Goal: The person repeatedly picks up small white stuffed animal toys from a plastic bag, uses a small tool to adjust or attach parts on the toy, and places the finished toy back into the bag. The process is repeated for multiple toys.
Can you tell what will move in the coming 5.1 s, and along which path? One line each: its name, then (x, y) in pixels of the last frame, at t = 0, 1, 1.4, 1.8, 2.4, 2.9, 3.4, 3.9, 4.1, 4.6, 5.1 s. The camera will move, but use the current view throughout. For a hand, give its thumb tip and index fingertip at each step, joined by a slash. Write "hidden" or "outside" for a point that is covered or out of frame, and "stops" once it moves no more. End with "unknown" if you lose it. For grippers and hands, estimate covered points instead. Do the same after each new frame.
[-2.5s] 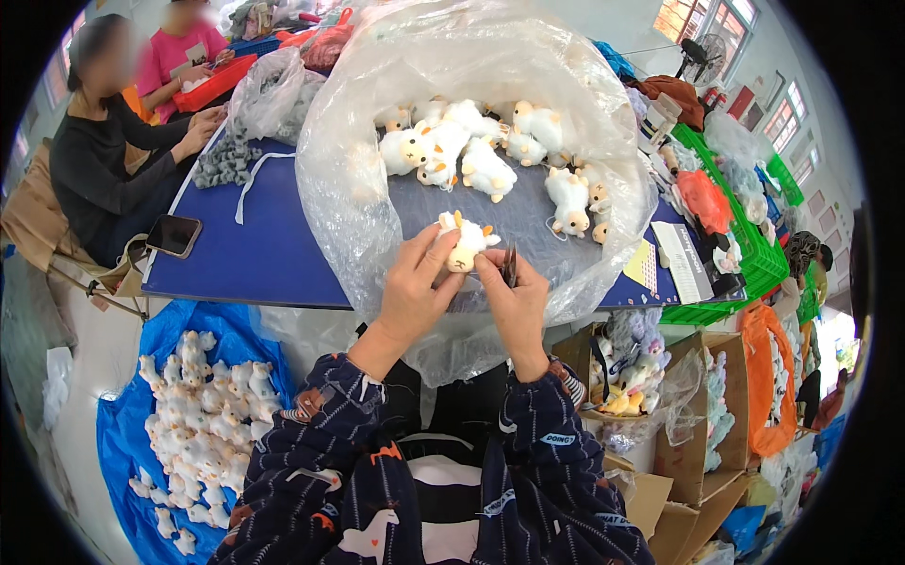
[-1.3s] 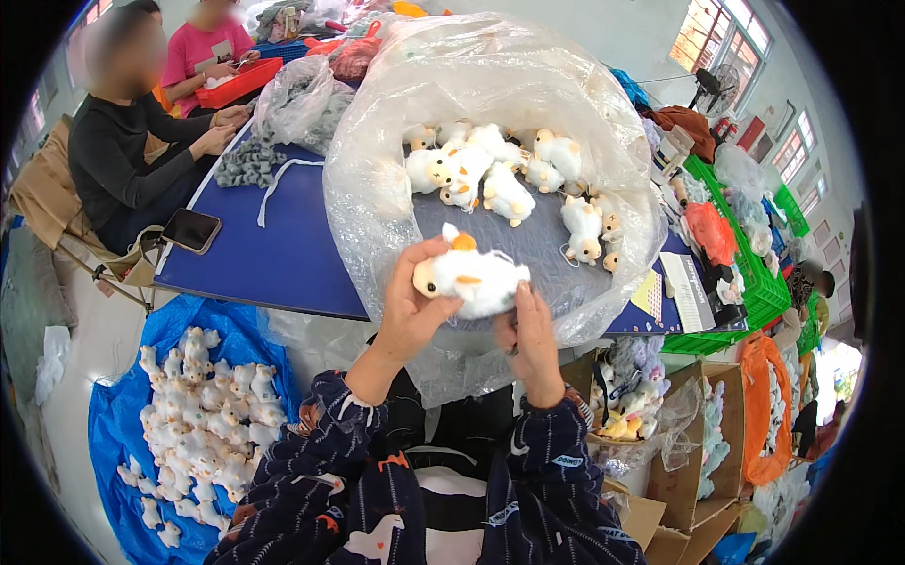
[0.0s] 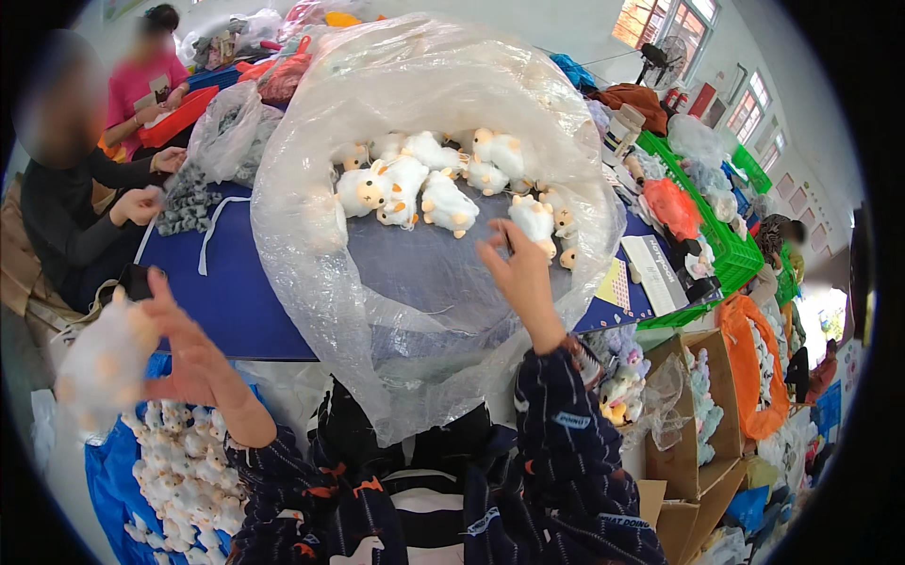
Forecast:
white plush lamb with orange horns: (447, 205) (425, 317) (417, 328) (419, 332) (426, 334) (427, 334) (441, 300) (441, 301) (441, 303) (441, 302) (429, 296)
small dark thread snips: (505, 240) (503, 307) (486, 342) (487, 353) (472, 371) (526, 340) (477, 352) (536, 315) (520, 334) (527, 310) (483, 335)
left hand: (151, 381)/(161, 275) (428, 342)/(422, 293) (417, 353)/(413, 317) (417, 356)/(418, 322) (420, 360)/(433, 333) (416, 359)/(424, 328) (428, 332)/(438, 307) (422, 325)/(433, 298) (423, 327)/(441, 298) (422, 328)/(438, 294) (429, 322)/(431, 298)
right hand: (477, 248)/(491, 224) (465, 308)/(466, 297) (446, 343)/(451, 329) (447, 353)/(453, 334) (454, 372)/(455, 349) (478, 343)/(479, 332) (457, 350)/(462, 334) (506, 315)/(503, 299) (492, 330)/(493, 311) (486, 314)/(489, 300) (455, 329)/(457, 320)

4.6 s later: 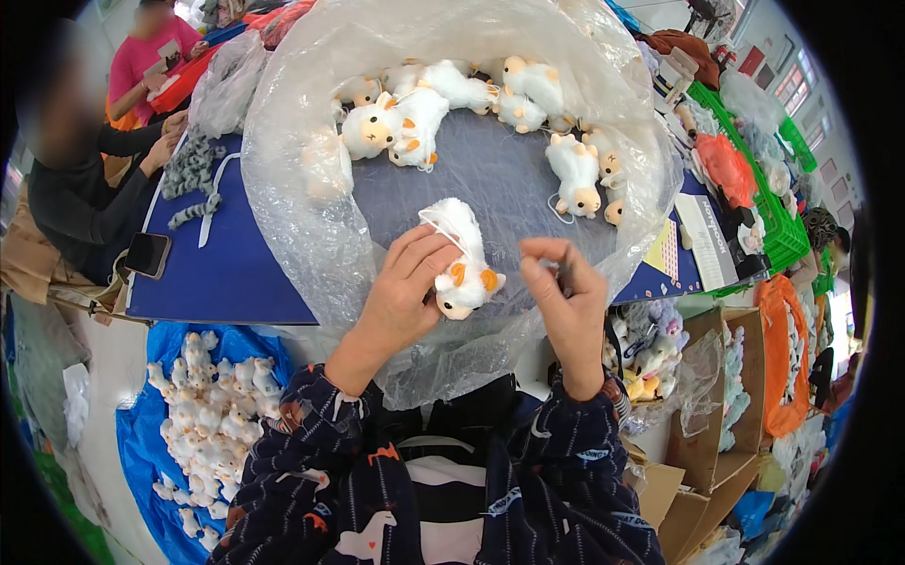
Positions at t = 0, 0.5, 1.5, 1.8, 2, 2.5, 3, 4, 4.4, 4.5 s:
white plush lamb with orange horns: (461, 258) (445, 253) (446, 247) (452, 245) (451, 245) (453, 245) (451, 245) (463, 266) (434, 239) (435, 240)
small dark thread snips: (563, 277) (509, 302) (510, 297) (518, 287) (519, 287) (524, 287) (516, 288) (545, 245) (504, 286) (494, 292)
left hand: (440, 287)/(457, 250) (444, 285)/(446, 256) (450, 292)/(443, 277) (443, 294)/(439, 276) (447, 294)/(443, 277) (452, 292)/(444, 280) (452, 293)/(448, 278) (443, 287)/(437, 241) (436, 253)/(429, 221) (435, 252)/(431, 223)
right hand: (513, 278)/(518, 261) (475, 293)/(479, 282) (480, 290)/(484, 282) (480, 288)/(480, 283) (482, 288)/(480, 282) (487, 287)/(483, 281) (478, 288)/(479, 281) (522, 242)/(507, 259) (467, 274)/(476, 251) (456, 286)/(470, 257)

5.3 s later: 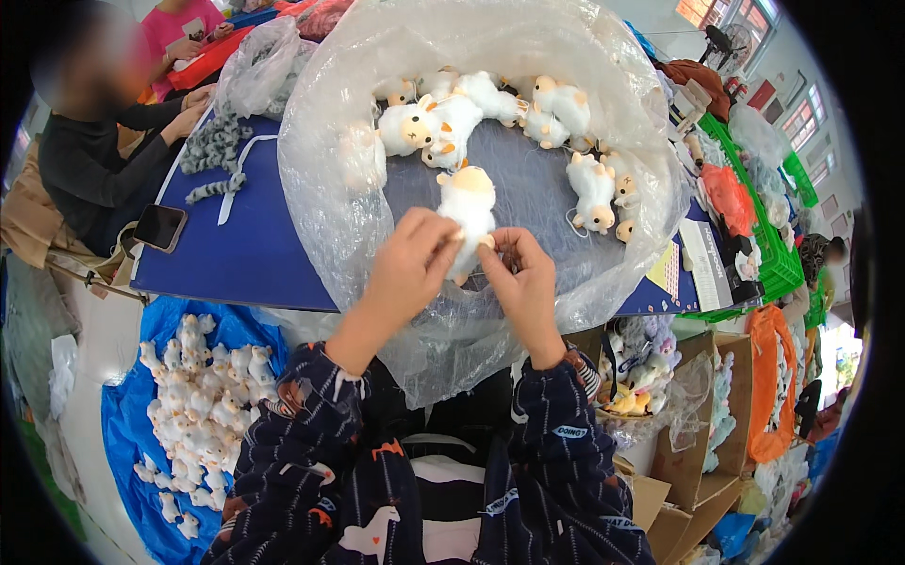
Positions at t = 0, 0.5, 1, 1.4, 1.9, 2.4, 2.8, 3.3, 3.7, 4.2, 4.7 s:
white plush lamb with orange horns: (465, 219) (462, 215) (467, 227) (460, 228) (361, 236) hidden hidden hidden hidden hidden hidden
white plush lamb with orange horns: (593, 191) (593, 191) (593, 191) (593, 191) (593, 191) (562, 190) (459, 229) (471, 250) (477, 246) (489, 226) (507, 241)
small dark thread snips: (509, 260) (491, 267) (530, 244) (544, 235) (538, 248) (593, 225) (522, 258) (535, 242) (540, 278) (548, 251) (592, 156)
left hand: (454, 248)/(453, 232) (431, 238)/(433, 220) (450, 243)/(444, 216) (458, 248)/(443, 208) (310, 245)/(313, 186) (427, 267)/(433, 231) (466, 276)/(459, 215) (446, 245)/(454, 221) (464, 217)/(461, 220) (496, 246)/(478, 192) (505, 267)/(491, 207)
right hand: (478, 256)/(488, 243) (469, 267)/(478, 250) (495, 248)/(496, 243) (502, 234)/(503, 215) (510, 234)/(521, 211) (577, 211)/(583, 208) (489, 249)/(492, 240) (500, 244)/(499, 235) (496, 270)/(514, 243) (509, 241)/(522, 207) (555, 156)/(549, 153)

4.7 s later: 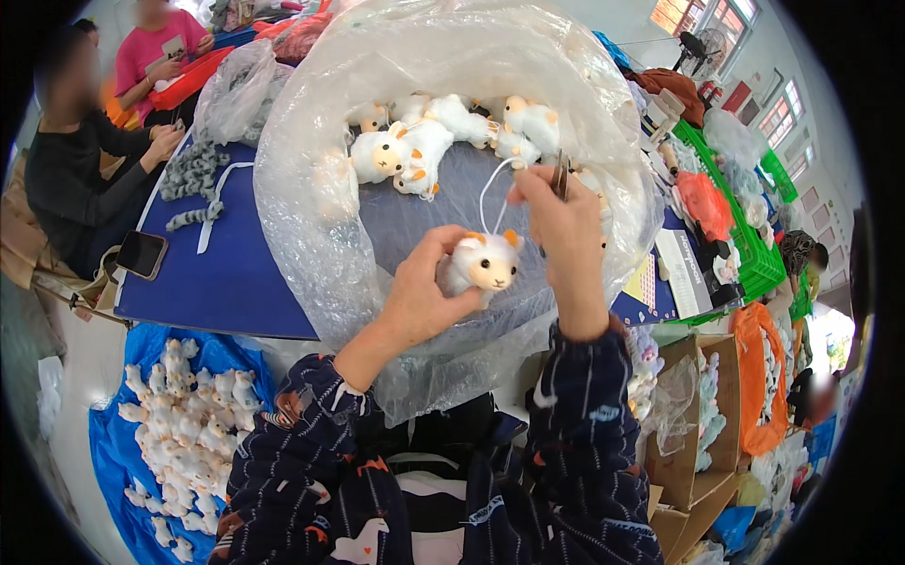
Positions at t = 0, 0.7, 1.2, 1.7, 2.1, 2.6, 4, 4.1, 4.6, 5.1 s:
white plush lamb with orange horns: (478, 266) (460, 252) (451, 241) (437, 236) (430, 229) (430, 227) hidden hidden hidden hidden
white plush lamb with orange horns: (423, 158) (423, 158) (423, 158) (423, 158) (423, 158) (423, 158) (494, 225) (495, 229) (449, 271) (449, 271)
white plush lamb with orange horns: (378, 154) (378, 154) (378, 154) (378, 154) (378, 154) (378, 154) (443, 221) (445, 219) (383, 169) (383, 169)
small dark thread snips: (560, 178) (524, 264) (512, 234) (492, 270) (482, 246) (485, 267) (549, 229) (553, 232) (566, 237) (507, 238)
left hand: (477, 291)/(462, 232) (458, 277)/(451, 242) (454, 249)/(441, 208) (427, 252)/(415, 219) (428, 252)/(425, 245) (416, 254)/(409, 240) (442, 278)/(434, 238) (457, 290)/(448, 237) (459, 299)/(445, 246) (458, 290)/(445, 252)
right hand: (523, 181)/(517, 177) (488, 253)/(487, 246) (479, 228)/(482, 232) (466, 259)/(475, 249) (456, 242)/(460, 226) (461, 265)/(466, 254) (516, 233)/(514, 226) (518, 239)/(514, 231) (508, 247)/(504, 231) (473, 231)/(470, 235)

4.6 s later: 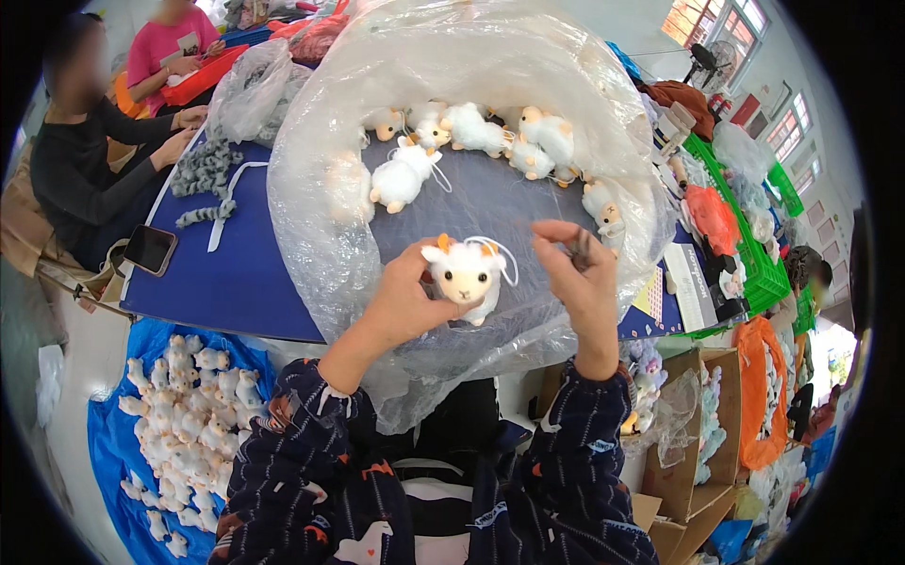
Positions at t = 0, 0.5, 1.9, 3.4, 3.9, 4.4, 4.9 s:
white plush lamb with orange horns: (465, 280) (464, 279) (460, 234) (470, 229) (465, 228) (460, 232) (457, 246)
small dark thread snips: (581, 251) (523, 249) (501, 287) (492, 269) (486, 268) (513, 279) (509, 281)
left hand: (473, 308)/(461, 255) (473, 299)/(461, 260) (447, 278)/(443, 252) (466, 278)/(466, 258) (461, 275)/(457, 255) (459, 269)/(448, 245) (443, 249)/(428, 232)
right hand: (524, 259)/(521, 243) (490, 241)/(486, 245) (467, 280)/(478, 258) (487, 279)/(501, 261) (477, 273)/(487, 256) (484, 277)/(491, 254) (482, 281)/(481, 264)

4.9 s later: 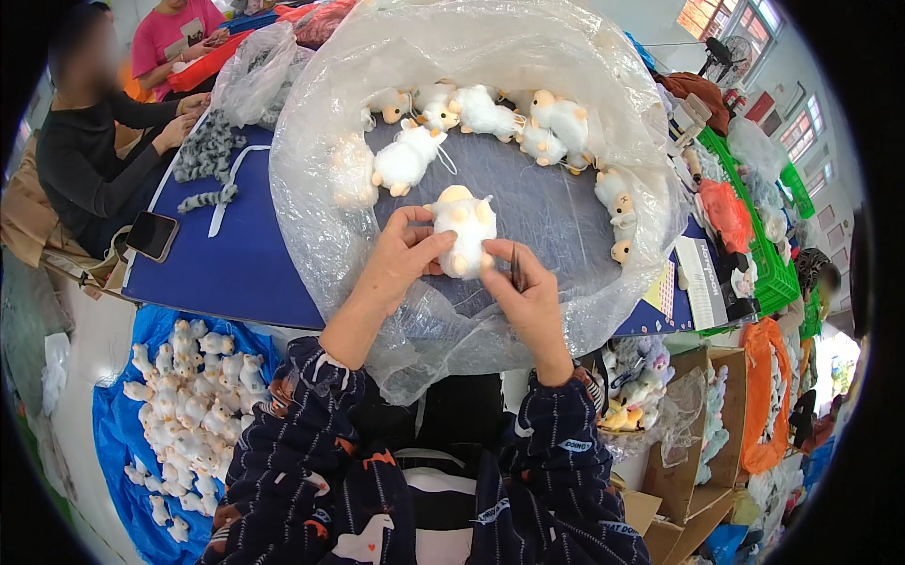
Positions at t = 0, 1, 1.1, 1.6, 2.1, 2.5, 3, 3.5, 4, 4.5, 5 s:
white plush lamb with orange horns: (464, 232) (563, 266) (686, 304) hidden hidden hidden hidden hidden hidden hidden hidden
white plush lamb with orange horns: (406, 157) (423, 159) (424, 157) (446, 181) (469, 223) (462, 247) (441, 238) (445, 222) (452, 227) (461, 222) (462, 230)
small dark thread snips: (518, 270) (585, 350) (654, 393) (687, 343) (509, 265) (543, 258) (519, 281) (499, 273) (486, 280) (502, 272) (511, 248)
left hand: (450, 234)/(435, 217) (406, 179)/(403, 153) (407, 176)/(405, 136) (419, 204)/(407, 163) (437, 257)/(439, 218) (451, 279)/(445, 228) (449, 254)/(437, 220) (439, 257)/(434, 229) (438, 242)/(432, 216) (452, 264)/(446, 249) (434, 246)/(434, 251)
right hand: (489, 269)/(488, 251) (607, 301)/(595, 302) (696, 368)/(682, 367) (682, 335)/(674, 302) (470, 259)/(494, 224) (504, 251)/(508, 227) (476, 270)/(489, 246) (474, 259)/(483, 246) (465, 278)/(480, 259) (475, 265)/(484, 255) (486, 248)/(484, 228)

